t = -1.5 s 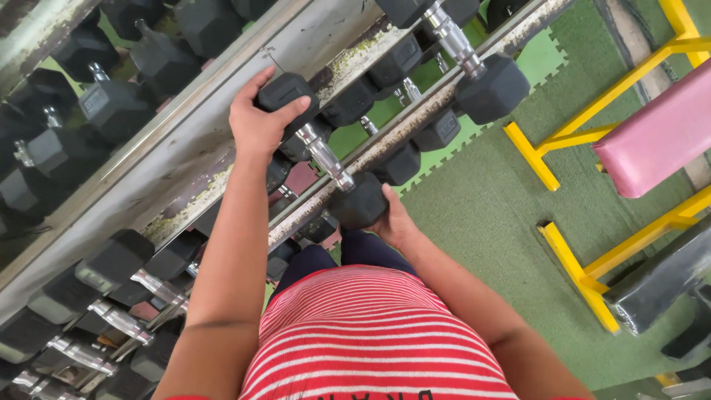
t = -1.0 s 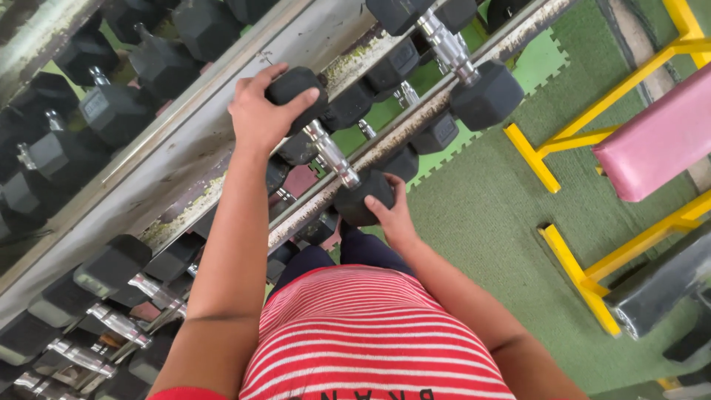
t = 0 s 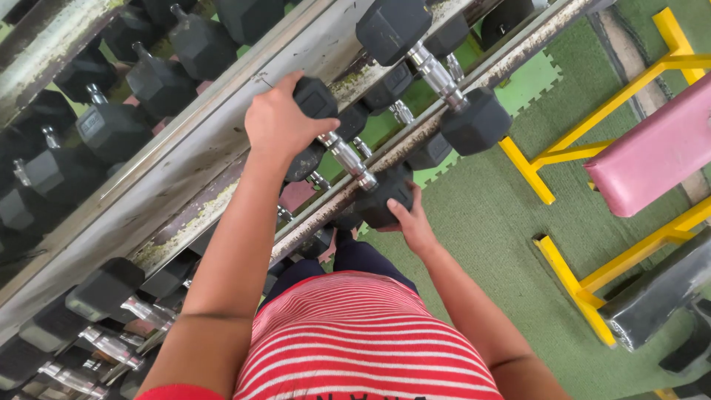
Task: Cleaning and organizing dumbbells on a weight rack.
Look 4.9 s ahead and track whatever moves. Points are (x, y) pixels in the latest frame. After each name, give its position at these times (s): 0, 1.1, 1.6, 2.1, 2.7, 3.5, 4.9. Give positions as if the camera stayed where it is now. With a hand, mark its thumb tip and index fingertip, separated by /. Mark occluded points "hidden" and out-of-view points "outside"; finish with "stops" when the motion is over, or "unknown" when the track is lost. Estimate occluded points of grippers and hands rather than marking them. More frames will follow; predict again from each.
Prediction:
black hex dumbbell with chrome handle: (348, 159) (387, 131) (391, 127) (394, 118) stops
black hex dumbbell with chrome handle: (149, 313) (149, 313) (149, 313) (149, 313) (159, 324) (172, 304) (199, 270)
left hand: (334, 128)/(299, 73) (368, 109)/(341, 42) (373, 108)/(326, 42) (303, 236)/(287, 202) (140, 294)/(99, 279) (145, 289)/(83, 266) (151, 277)/(104, 234)
right hand: (393, 201)/(403, 182) (457, 175)/(396, 187) (460, 172)/(406, 180) (351, 240)/(364, 222) (202, 365)/(211, 324) (219, 343)/(239, 306) (277, 273)/(238, 302)

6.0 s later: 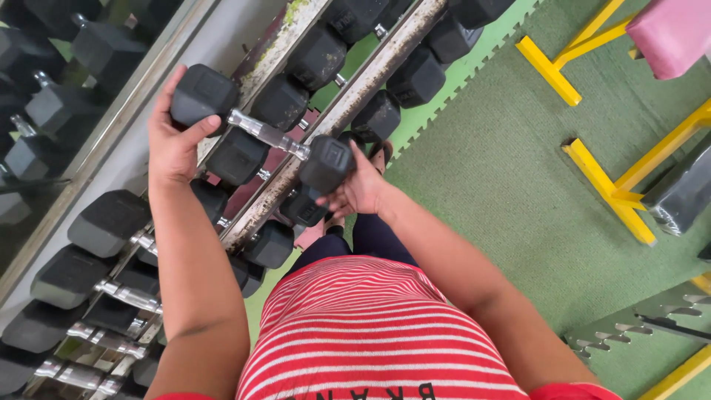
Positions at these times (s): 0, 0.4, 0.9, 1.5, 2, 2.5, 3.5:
black hex dumbbell with chrome handle: (269, 134) (297, 101) (323, 68) (351, 40) (373, 1) outside outside
left hand: (223, 121)/(186, 65) (248, 43)/(207, 33) (276, 53)/outside (286, 14)/outside outside outside outside
right hand: (356, 139)/(318, 176) (346, 157)/(353, 131) (396, 102)/(351, 130) (409, 82)/(371, 110) (421, 70)/(406, 59) (452, 43)/(413, 81) (454, 50)/(428, 54)

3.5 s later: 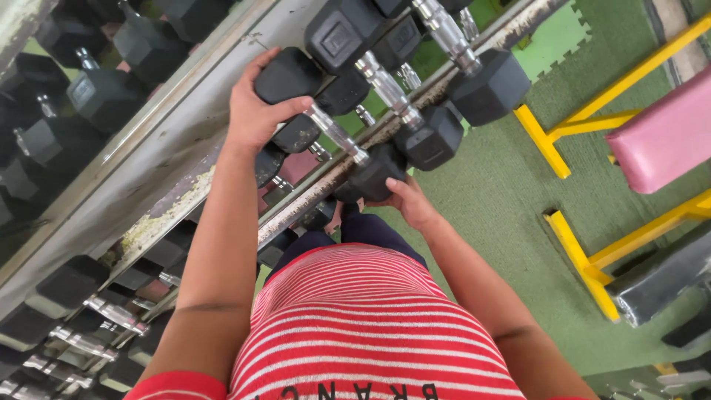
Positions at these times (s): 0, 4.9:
small black hex dumbbell with chrome handle: (114, 314) (152, 285)
left hand: (306, 104)/(275, 51) (214, 306)/(196, 296)
right hand: (389, 179)/(375, 167) (124, 243)/(111, 233)

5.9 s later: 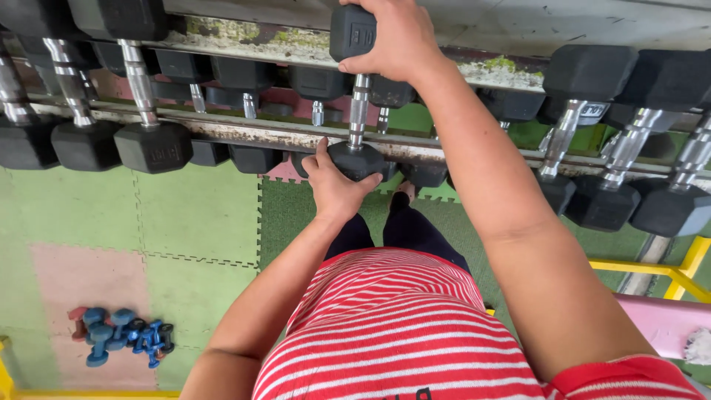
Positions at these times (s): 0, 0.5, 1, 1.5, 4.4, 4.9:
small black hex dumbbell with chrome handle: (359, 109) (428, 119) (492, 126) (499, 127) hidden hidden
black hex dumbbell with chrome handle: (139, 83) (139, 83) (139, 83) (139, 83) (182, 92) (184, 97)
left hand: (378, 179)/(318, 140) (445, 185)/(372, 149) (498, 196)/(427, 154) (508, 197)/(438, 155) (209, 161)/(166, 136) (227, 169)/(185, 124)
right hand: (348, 69)/(350, 3) (424, 79)/(426, 16) (499, 88)/(510, 25) (508, 87)/(524, 29) (245, 57)/outside unknown

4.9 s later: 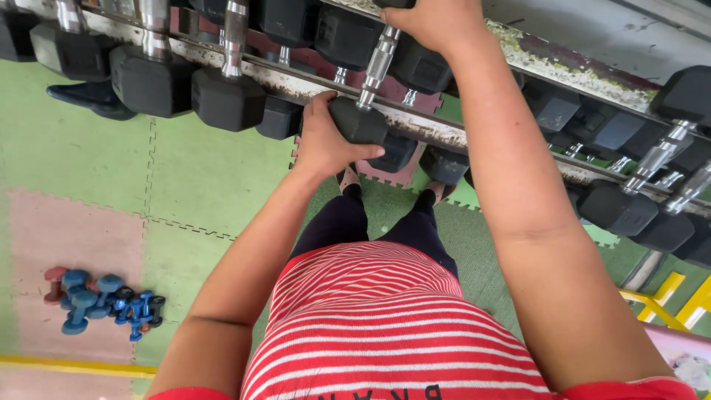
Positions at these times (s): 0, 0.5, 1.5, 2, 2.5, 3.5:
black hex dumbbell with chrome handle: (379, 67) (442, 82) (652, 161) (646, 162) (651, 155) (679, 157)
left hand: (378, 152)/(333, 94) (426, 163)/(373, 114) (581, 214)/(542, 167) (586, 211)/(550, 165) (565, 228)/(557, 162) outside

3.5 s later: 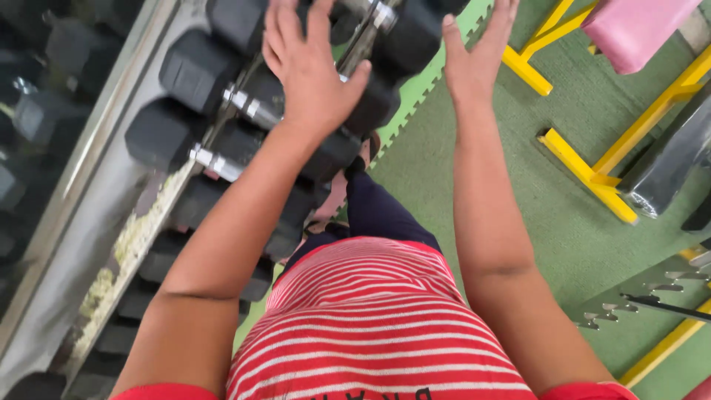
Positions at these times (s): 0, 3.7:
left hand: (362, 68)/outside outside
right hand: (445, 24)/outside outside

